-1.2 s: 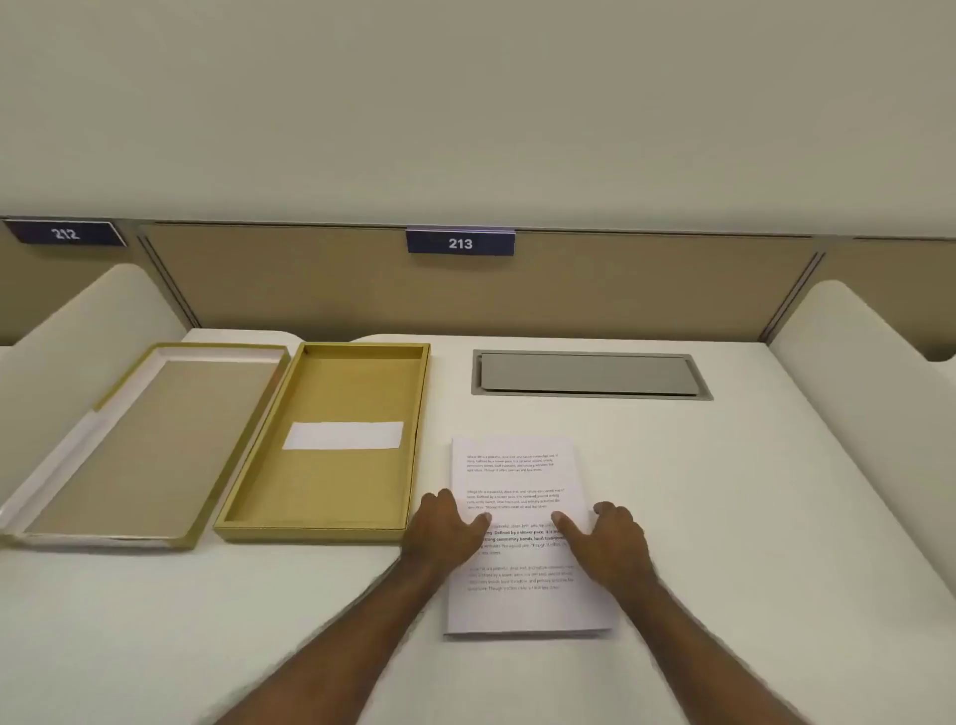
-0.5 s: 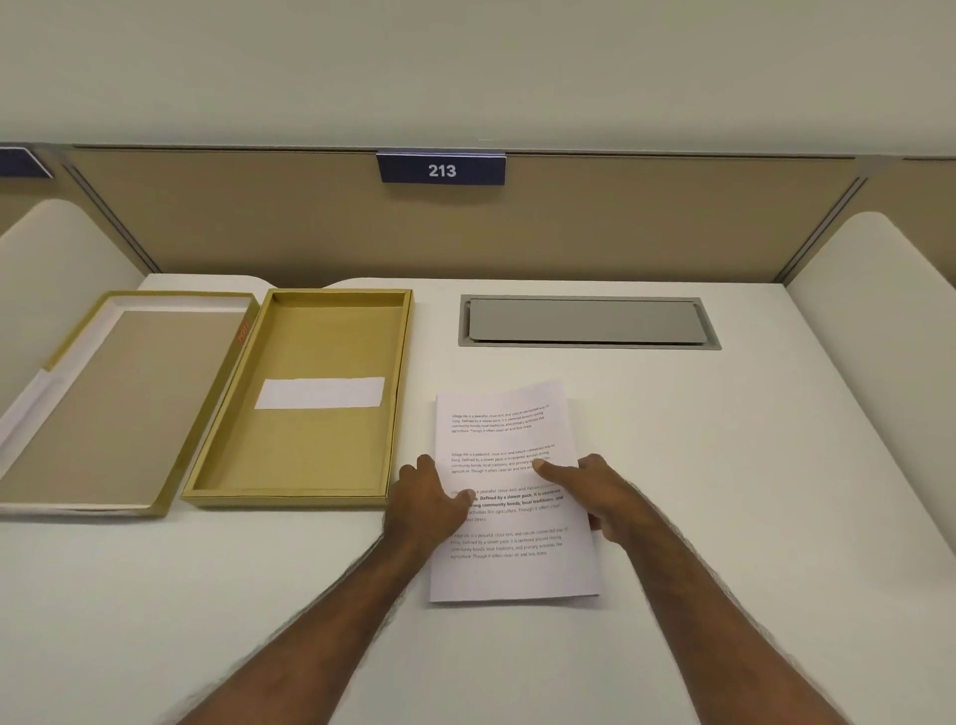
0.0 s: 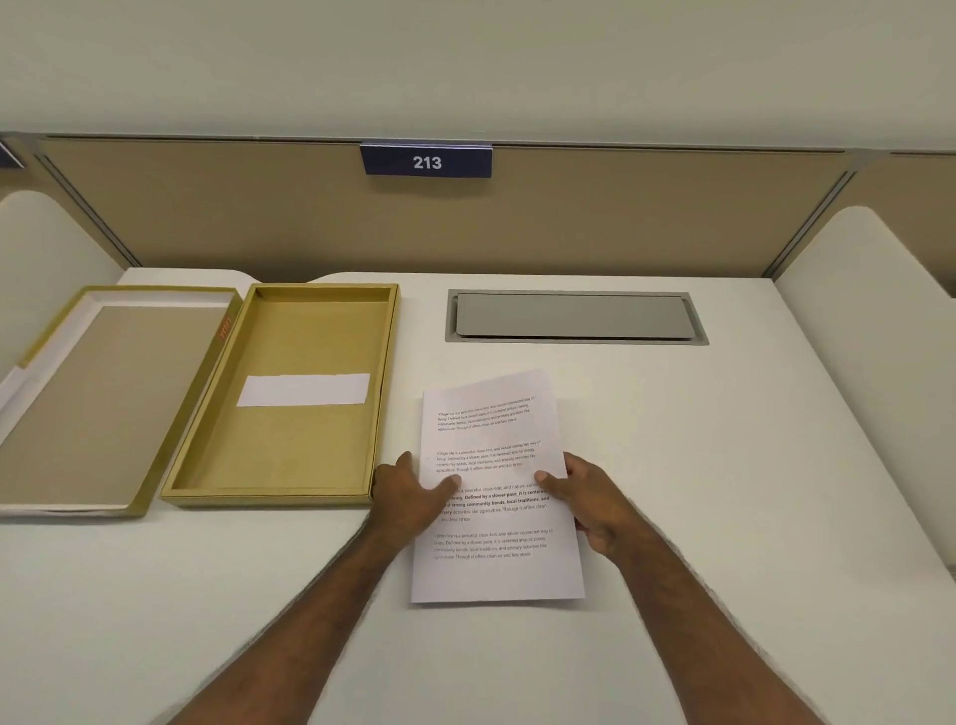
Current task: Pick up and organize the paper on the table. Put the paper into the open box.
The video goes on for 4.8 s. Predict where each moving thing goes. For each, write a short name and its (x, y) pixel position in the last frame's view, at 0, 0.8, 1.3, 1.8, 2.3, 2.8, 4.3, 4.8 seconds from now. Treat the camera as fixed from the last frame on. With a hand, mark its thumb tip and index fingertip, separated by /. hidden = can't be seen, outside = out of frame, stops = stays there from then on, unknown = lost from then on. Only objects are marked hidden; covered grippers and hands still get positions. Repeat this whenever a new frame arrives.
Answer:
stack of printed white paper: (494, 490) (521, 460) (528, 463) (517, 449) (411, 472) (252, 386) (234, 389) (236, 392)
left hand: (466, 472)/(424, 481) (467, 463)/(438, 419) (466, 498)/(452, 451) (453, 519)/(451, 484) (346, 544)/(350, 508) (216, 439)/(231, 419) (232, 475)/(220, 417) (232, 475)/(221, 420)
right hand: (536, 477)/(530, 466) (573, 485)/(579, 439) (579, 513)/(584, 467) (577, 515)/(569, 488) (486, 522)/(468, 498) (332, 427)/(334, 417) (261, 463)/(322, 393) (300, 481)/(315, 407)

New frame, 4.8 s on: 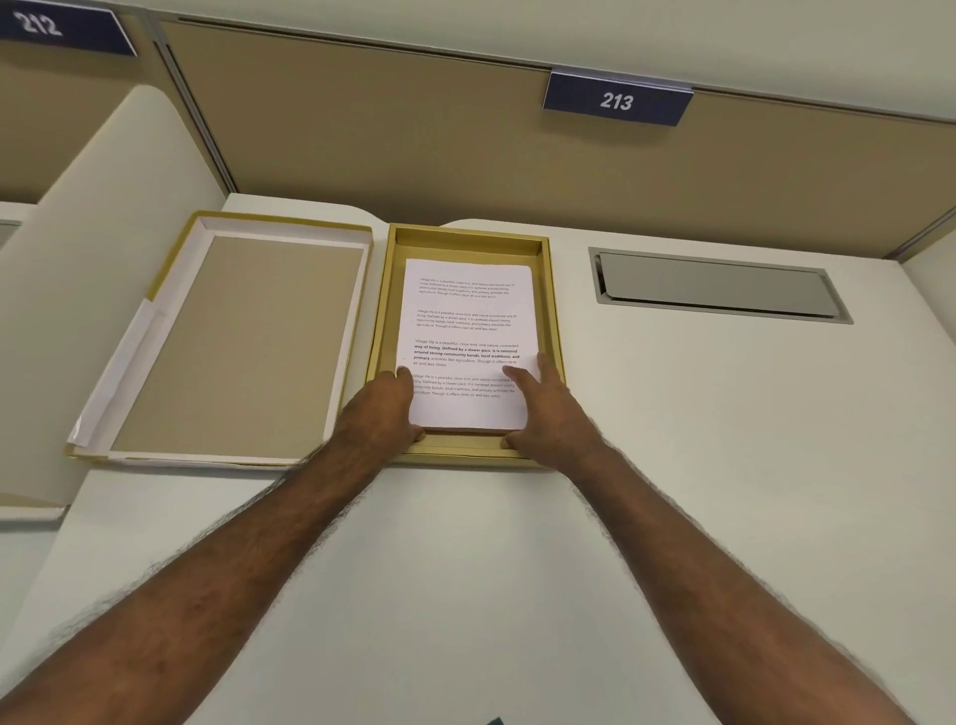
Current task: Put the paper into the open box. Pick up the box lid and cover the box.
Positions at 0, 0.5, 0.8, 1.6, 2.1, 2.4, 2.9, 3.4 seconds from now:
stack of printed white paper: (468, 345) (464, 345) (458, 345) (435, 358) (435, 358) (435, 358) (435, 358) hidden
yellow box lid: (235, 338) (235, 338) (235, 338) (235, 338) (242, 339) (223, 317) (419, 263) (467, 319)
left hand: (423, 433)/(400, 374) (424, 430)/(402, 373) (438, 386)/(417, 353) (202, 411)/(210, 410) (192, 443)/(213, 455) (211, 413)/(202, 417) (339, 392)/(321, 351) (380, 398)/(353, 374)
right hand: (501, 443)/(507, 366) (487, 436)/(506, 361) (469, 384)/(524, 337) (296, 437)/(306, 398) (268, 466)/(251, 473) (251, 437)/(255, 415) (439, 244)/(418, 251) (555, 362)/(544, 365)

